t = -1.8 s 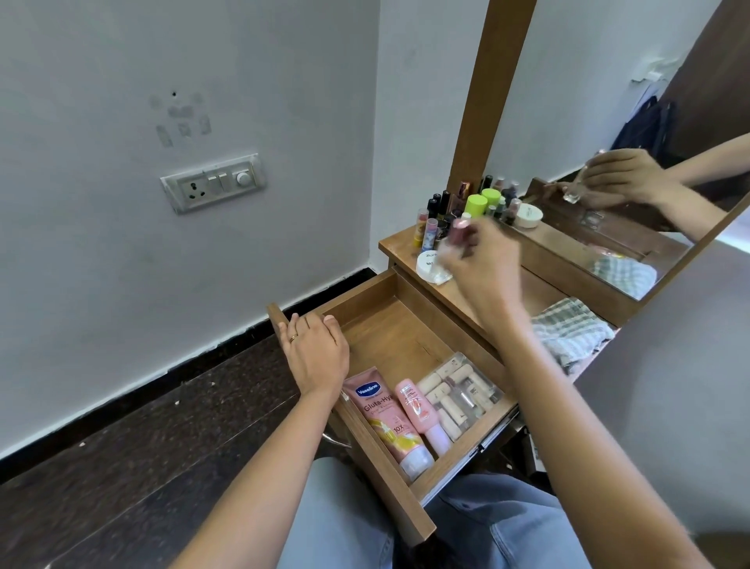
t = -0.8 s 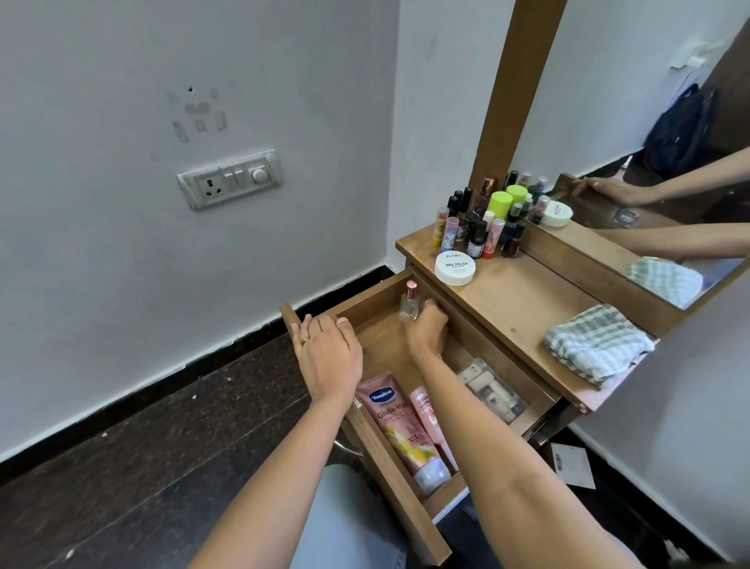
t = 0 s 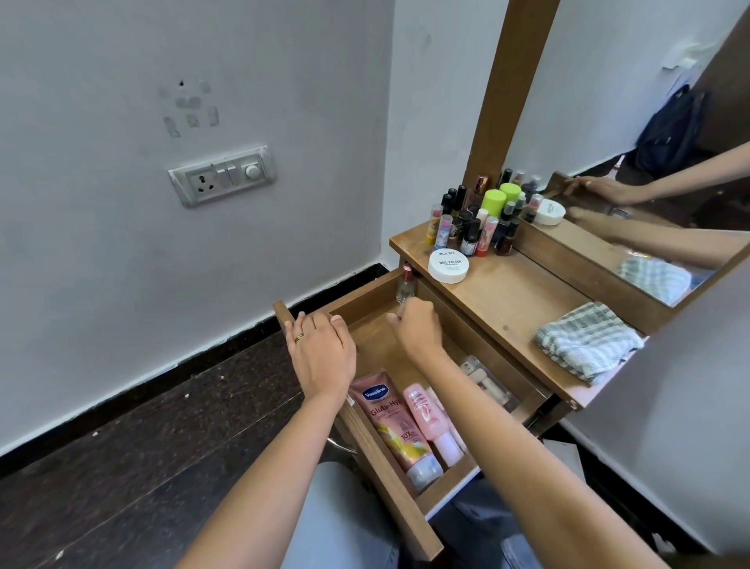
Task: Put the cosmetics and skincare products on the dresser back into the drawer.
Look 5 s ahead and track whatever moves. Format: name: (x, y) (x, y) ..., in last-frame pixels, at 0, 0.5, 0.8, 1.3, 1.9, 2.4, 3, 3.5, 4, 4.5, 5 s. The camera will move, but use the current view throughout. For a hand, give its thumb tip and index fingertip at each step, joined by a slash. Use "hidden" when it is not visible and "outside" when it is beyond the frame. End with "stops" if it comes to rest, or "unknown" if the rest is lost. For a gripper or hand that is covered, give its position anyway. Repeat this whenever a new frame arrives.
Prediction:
pink perfume bottle: (479, 190) (479, 190) (479, 190) hidden hidden hidden (476, 183) (425, 199) (405, 308) (409, 308) (412, 304)
right hand: (393, 316)/(398, 322) (525, 194)/(515, 182) (497, 181)/(491, 168) (495, 172)/(488, 166) (489, 170)/(485, 165) (487, 178)/(486, 167) (502, 150)/(493, 142) (429, 188)/(438, 165) (416, 294)/(411, 281) (420, 326)/(422, 303) (406, 319)/(419, 326)

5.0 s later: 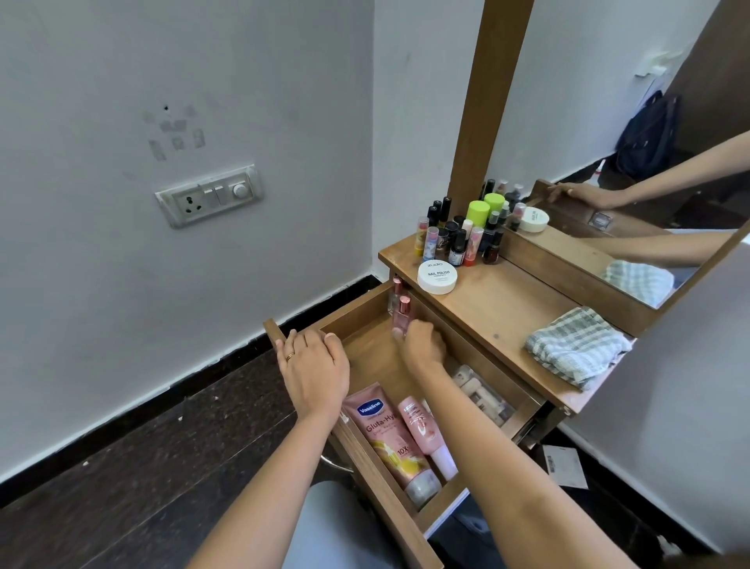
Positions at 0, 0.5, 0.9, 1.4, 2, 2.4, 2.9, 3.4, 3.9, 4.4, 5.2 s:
blue and lilac lip balm: (430, 243) (430, 243) (430, 243) (430, 243) (388, 260) (386, 283) (384, 308) stops
yellow and pink lip balm: (421, 237) (421, 237) (421, 237) (421, 237) (421, 237) (421, 237) (421, 237) (419, 241) (386, 251) (376, 314) (378, 310)
right hand: (398, 331)/(411, 337) (401, 320)/(411, 330) (389, 326)/(406, 327) (439, 228)/(442, 219) (388, 248)/(394, 242) (386, 291)/(381, 291) (398, 297)/(390, 287) (420, 217)/(430, 206) (390, 233)/(391, 225) (382, 306)/(377, 303) (402, 271)/(398, 262)

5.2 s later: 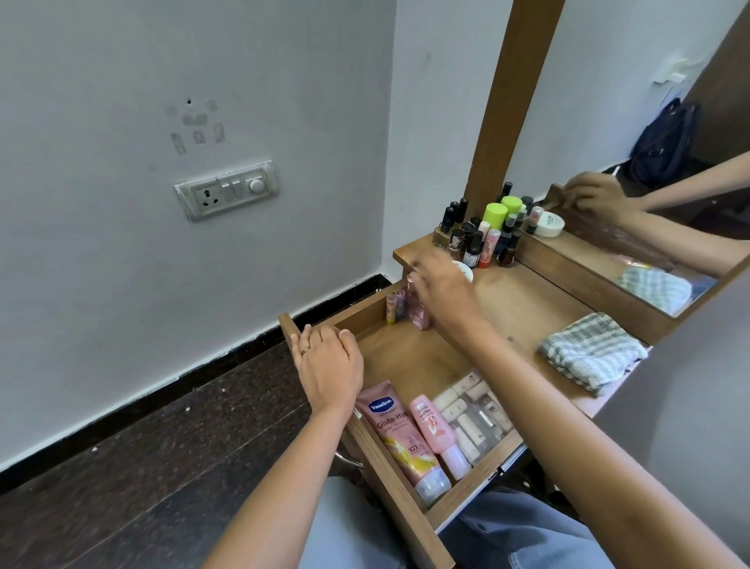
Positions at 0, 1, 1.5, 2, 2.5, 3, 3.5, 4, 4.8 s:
red and pink lip balm: (489, 248) (439, 264) (384, 313) stops
small black bottle with white label: (472, 251) (472, 251) (472, 251) (472, 251) (472, 251) (475, 254) (449, 266) (402, 322) (403, 315)
right hand: (418, 270)/(414, 261) (443, 248)/(440, 238) (392, 313)/(380, 308) (389, 314)/(380, 303) (490, 245)/(482, 227) (482, 245)/(485, 236) (456, 256)/(456, 253) (404, 312)/(406, 310) (450, 246)/(448, 240)

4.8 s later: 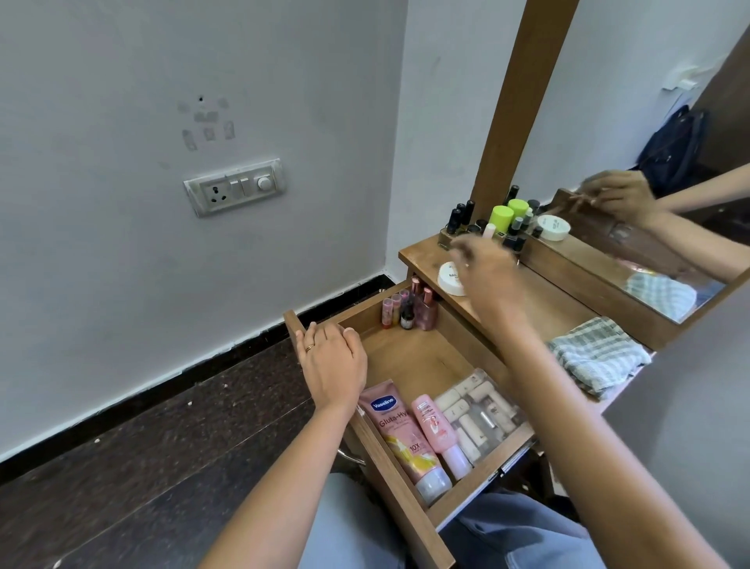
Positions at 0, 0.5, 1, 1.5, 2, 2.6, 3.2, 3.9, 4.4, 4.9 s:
blue-grey nail polish bottle: (510, 241) (509, 243) (517, 227) (526, 210) (429, 304) (417, 324) (425, 322) (436, 319) stops
lime green bottle: (500, 219) (500, 219) (500, 219) (500, 219) (500, 219) (500, 219) (500, 219) (500, 219) (497, 223) (512, 189)
right hand: (456, 248)/(455, 242) (521, 227)/(518, 222) (528, 219)/(526, 214) (549, 182)/(545, 177) (439, 275)/(432, 272) (430, 305)/(424, 302) (446, 306)/(439, 305) (519, 199)/(508, 182) (510, 208)/(493, 207) (542, 161)/(522, 150)

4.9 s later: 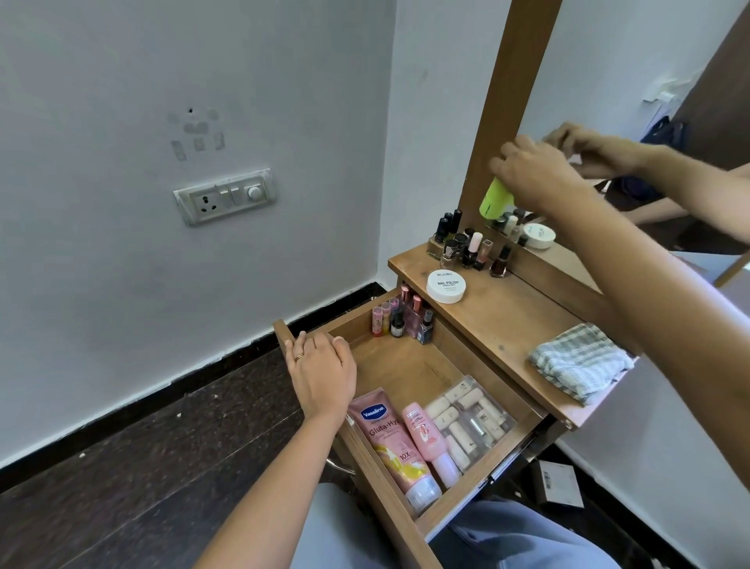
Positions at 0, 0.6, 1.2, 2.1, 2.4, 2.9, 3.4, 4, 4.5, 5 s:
lime green bottle: (496, 199) (428, 353) (432, 329) (430, 339) stops
small brown nail polish bottle: (483, 253) (483, 253) (483, 253) (483, 253) (483, 253) (481, 257) (384, 310) (371, 333) (370, 330) (369, 327)
right hand: (525, 172)/(506, 161) (438, 335)/(424, 320) (432, 342)/(415, 331) (438, 310)/(417, 298) (492, 248)/(503, 239) (492, 252)/(494, 245) (387, 305)/(383, 301) (376, 325)/(369, 317) (364, 343)/(380, 348) (371, 339)/(375, 345)

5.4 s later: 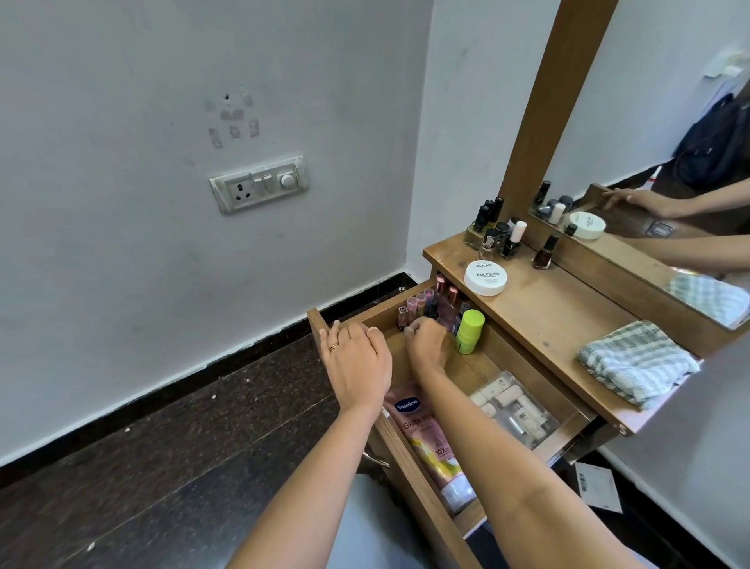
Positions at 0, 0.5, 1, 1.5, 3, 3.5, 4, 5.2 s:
dark red nail polish with black cap: (544, 255) (544, 255) (544, 255) (546, 254) (395, 328) (396, 325) (396, 325) hidden
dark nail polish with pale pink cap: (514, 238) (514, 238) (514, 238) (514, 238) (514, 238) (514, 238) (517, 239) (387, 329)
left hand: (365, 328)/(364, 333) (364, 328)/(361, 331) (365, 327)/(362, 331) (352, 329)/(333, 316) (351, 337)/(338, 321) stops
right hand: (411, 331)/(407, 337) (412, 314)/(415, 323) (539, 251)/(563, 258) (535, 258)/(558, 264) (392, 339)/(401, 336) (433, 287)/(433, 283) (519, 234)/(521, 230) (392, 321)/(386, 319)

